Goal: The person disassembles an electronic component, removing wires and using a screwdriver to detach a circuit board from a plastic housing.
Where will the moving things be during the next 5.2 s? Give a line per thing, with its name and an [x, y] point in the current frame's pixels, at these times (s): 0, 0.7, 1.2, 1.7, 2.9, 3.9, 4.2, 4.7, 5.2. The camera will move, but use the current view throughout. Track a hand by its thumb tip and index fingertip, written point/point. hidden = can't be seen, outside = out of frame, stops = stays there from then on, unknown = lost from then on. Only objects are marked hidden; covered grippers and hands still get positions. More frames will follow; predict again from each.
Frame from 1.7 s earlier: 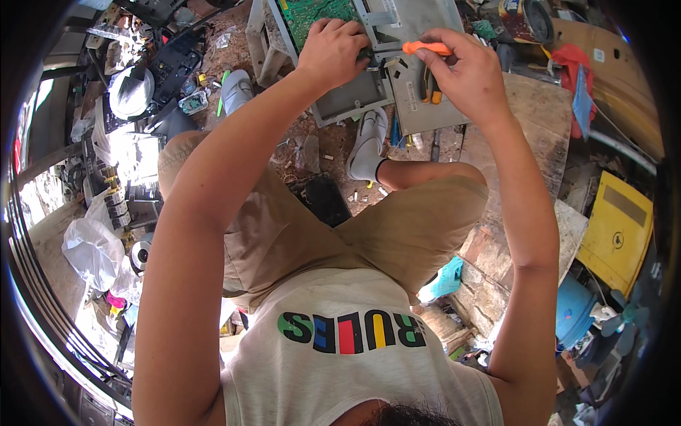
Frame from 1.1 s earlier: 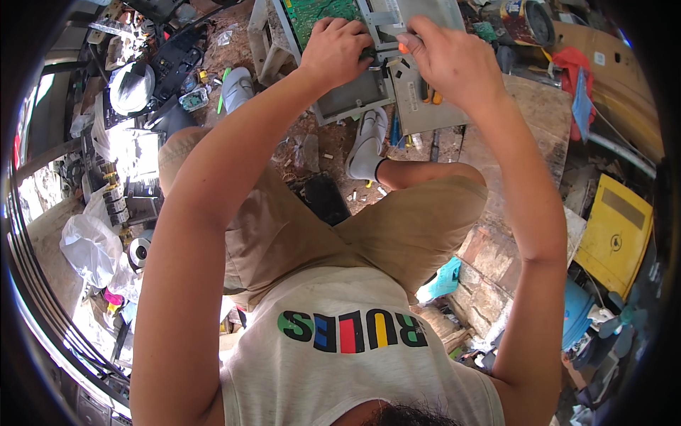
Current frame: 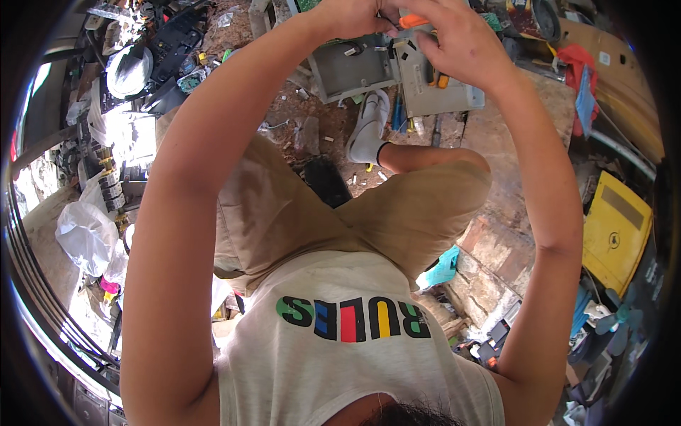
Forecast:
orange-handled screwdriver: [409, 21] [407, 18] [412, 25] [472, 53] [360, 24] hidden hidden [330, 10] outside
grey housing with green circuit board: [340, 26] [342, 23] [340, 21] [342, 18] [349, 12] [353, 6] outside [341, 4] [342, 13]
left hand: [387, 26]/[388, 18] [389, 28]/[384, 21] [371, 39]/[367, 25] [380, 32]/[368, 26] [332, 49]/[312, 45] [336, 40]/[323, 41] [331, 26]/[316, 12] [344, 21]/[333, 14] [350, 21]/[328, 13]
right hand: [415, 14]/[416, 1] [415, 21]/[418, 9] [419, 28]/[415, 7] [487, 56]/[489, 45] [372, 27]/[365, 18] [356, 20]/[356, 16] [347, 22]/[325, 12] [336, 8]/outside [330, 1]/outside

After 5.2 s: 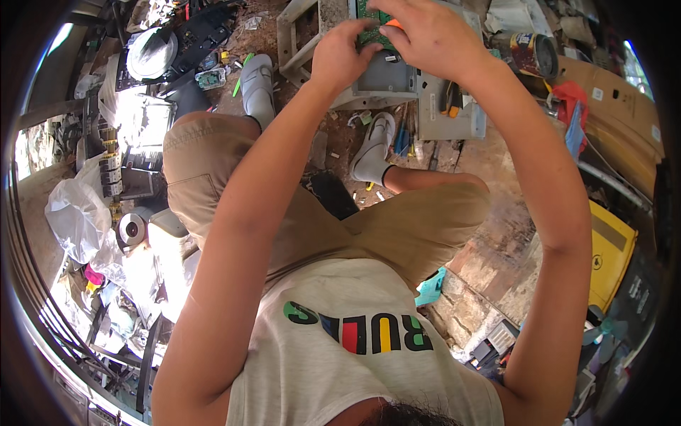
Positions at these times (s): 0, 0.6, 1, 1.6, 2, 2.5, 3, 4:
orange-handled screwdriver: [392, 24] [405, 29] [403, 29] [428, 35] [490, 105] [474, 92] [410, 32] [400, 30]
grey housing with green circuit board: [383, 40] [386, 41] [386, 40] [387, 38] [388, 37] [376, 67] [379, 75] [387, 75]
left hand: [389, 49]/[371, 37] [378, 54]/[365, 35] [376, 58]/[364, 32] [366, 49]/[365, 40] [370, 65]/[353, 42] [344, 85]/[333, 66] [360, 70]/[326, 57] [372, 71]/[346, 69]
right hand: [389, 30]/[386, 6] [395, 26]/[396, 9] [396, 31]/[392, 5] [442, 41]/[434, 17] [498, 107]/[502, 87] [483, 99]/[483, 85] [415, 31]/[412, 24] [404, 24]/[404, 23]

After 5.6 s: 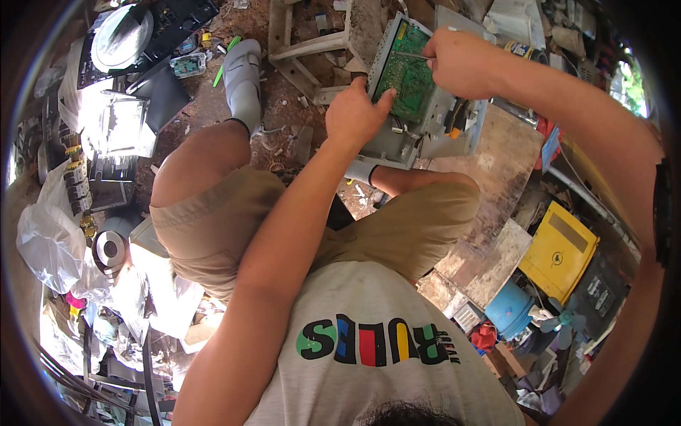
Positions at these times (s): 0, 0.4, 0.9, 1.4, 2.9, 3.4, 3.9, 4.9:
orange-handled screwdriver: [424, 58] [425, 53] [429, 57] [418, 51] [440, 58] [440, 53] [435, 47] [450, 46]
grey housing with green circuit board: [402, 94] [402, 90] [406, 92] [403, 89] [391, 93] [396, 93] [391, 92] [381, 78]
left hand: [392, 93]/[364, 89] [392, 93]/[364, 90] [395, 94]/[366, 90] [393, 94]/[364, 90] [401, 44]/[400, 30] [401, 38]/[401, 26] [400, 39]/[402, 21] [370, 53]/[348, 44]
right hand: [433, 65]/[431, 61] [433, 53]/[429, 56] [434, 61]/[433, 64] [452, 69]/[443, 57] [452, 51]/[453, 46] [453, 43]/[455, 32] [449, 46]/[450, 34] [454, 48]/[455, 27]

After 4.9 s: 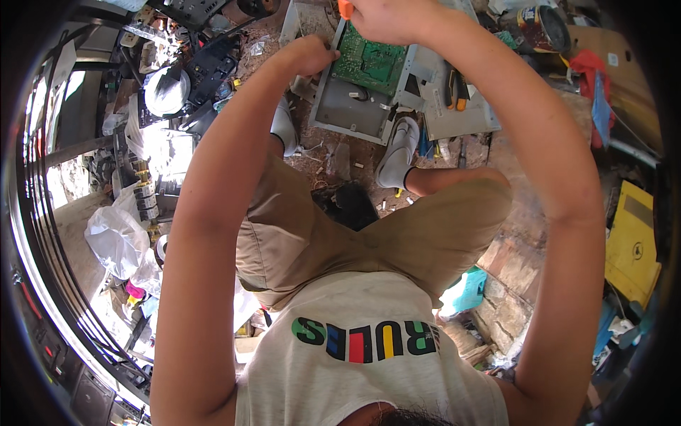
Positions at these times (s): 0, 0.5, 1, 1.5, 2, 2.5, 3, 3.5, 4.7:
orange-handled screwdriver: [345, 11] [356, 10] [478, 45] [399, 103] [391, 110] [388, 119] [453, 71] [420, 45] [407, 44]
grey housing with green circuit board: [364, 75] [364, 76] [365, 74] [357, 72] [358, 74] [356, 84] [356, 112] [362, 111] [365, 112]
left hand: [340, 56]/[326, 56] [345, 33]/[344, 21] [345, 31]/[345, 27] [340, 30]/[331, 25] [346, 43]/[322, 47] [339, 73]/[316, 79] [355, 114]/[328, 110] [357, 114]/[333, 111] [362, 122]/[333, 120]
right hand: [342, 10]/outside [357, 2]/outside [500, 51]/[491, 47] [402, 112]/[396, 110] [375, 117]/[383, 119] [377, 132]/[385, 127] [462, 83]/[456, 65] [424, 48]/[422, 41] [420, 45]/[419, 47]

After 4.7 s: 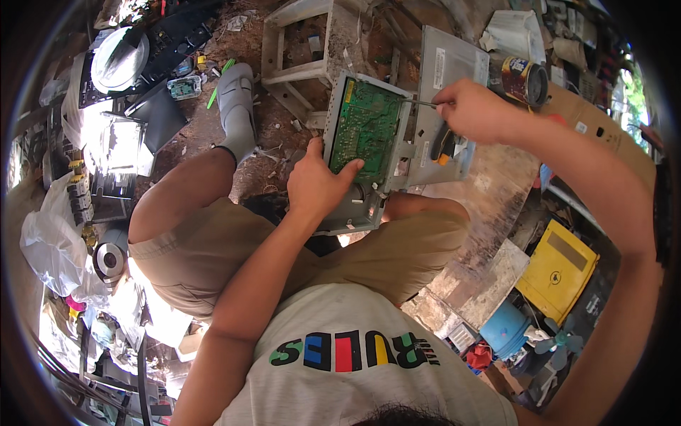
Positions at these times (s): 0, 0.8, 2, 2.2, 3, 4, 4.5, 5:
orange-handled screwdriver: [434, 104] [443, 105] [446, 100] [446, 96] [449, 95] stops
left hand: [359, 164]/[322, 147] [359, 156]/[324, 134] [356, 143]/[318, 126] stops
right hand: [450, 115]/[443, 110] [454, 115]/[447, 107] [453, 95]/[457, 66] [457, 91]/[462, 62] [459, 94]/[461, 63] [459, 88]/[460, 58] [461, 90]/[463, 61] [464, 91]/[463, 65]

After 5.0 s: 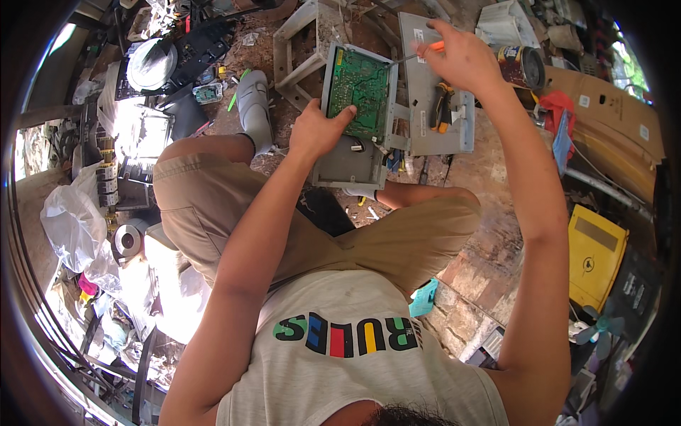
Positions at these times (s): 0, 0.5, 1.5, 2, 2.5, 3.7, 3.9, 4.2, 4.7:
orange-handled screwdriver: [421, 50] [457, 54] [328, 137] [334, 138] [339, 144] [461, 171] [459, 171] [465, 164] [405, 121]
grey housing with green circuit board: [356, 115] [357, 115] [350, 107] [349, 108] [347, 109] [340, 105] [345, 106] [352, 100] [349, 98]
left hand: [352, 110]/[323, 109] [343, 96]/[322, 105] [312, 87]/[323, 102] [311, 86]/[320, 101] [315, 86]/[322, 101] [320, 116]/[349, 118] [326, 116]/[354, 122] [321, 77]/[334, 91] [328, 62]/[319, 76]
right hand: [432, 45]/[426, 26] [459, 77]/[452, 64] [331, 133]/[332, 117] [341, 136]/[345, 129] [342, 135]/[347, 135] [447, 159]/[449, 145] [444, 160]/[446, 145] [452, 155]/[454, 141] [397, 119]/[414, 90]

